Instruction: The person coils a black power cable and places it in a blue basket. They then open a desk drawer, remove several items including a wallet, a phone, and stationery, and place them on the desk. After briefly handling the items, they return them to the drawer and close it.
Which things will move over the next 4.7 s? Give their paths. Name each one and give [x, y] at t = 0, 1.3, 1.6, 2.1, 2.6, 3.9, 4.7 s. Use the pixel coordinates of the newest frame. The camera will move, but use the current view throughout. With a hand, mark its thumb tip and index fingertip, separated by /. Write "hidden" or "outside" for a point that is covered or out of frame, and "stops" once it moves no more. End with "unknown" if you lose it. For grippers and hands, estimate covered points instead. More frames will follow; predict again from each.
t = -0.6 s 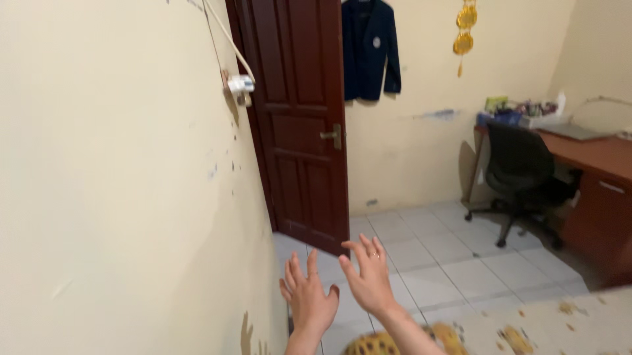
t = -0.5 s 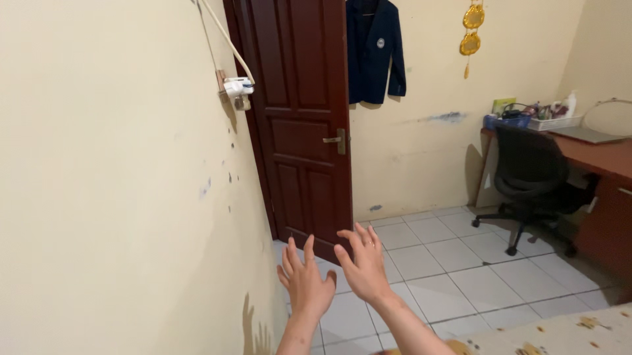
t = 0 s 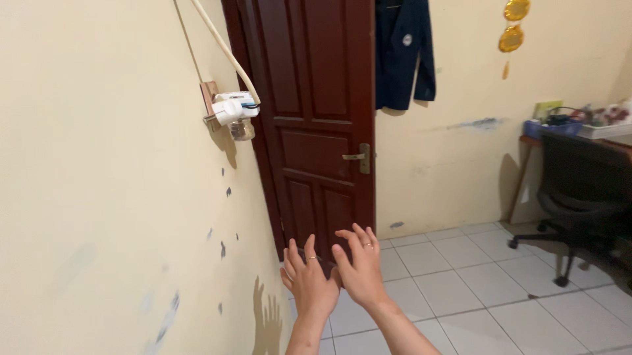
left hand: [337, 271]/[310, 239] [199, 159]/[172, 147] [165, 136]/[139, 126] [82, 140]/[51, 130] [5, 151]/outside [15, 109]/outside unknown
right hand: [335, 249]/[337, 234] [189, 149]/[185, 136] [145, 114]/[139, 101] [71, 126]/[57, 116] outside [72, 97]/[66, 86] [31, 102]/outside

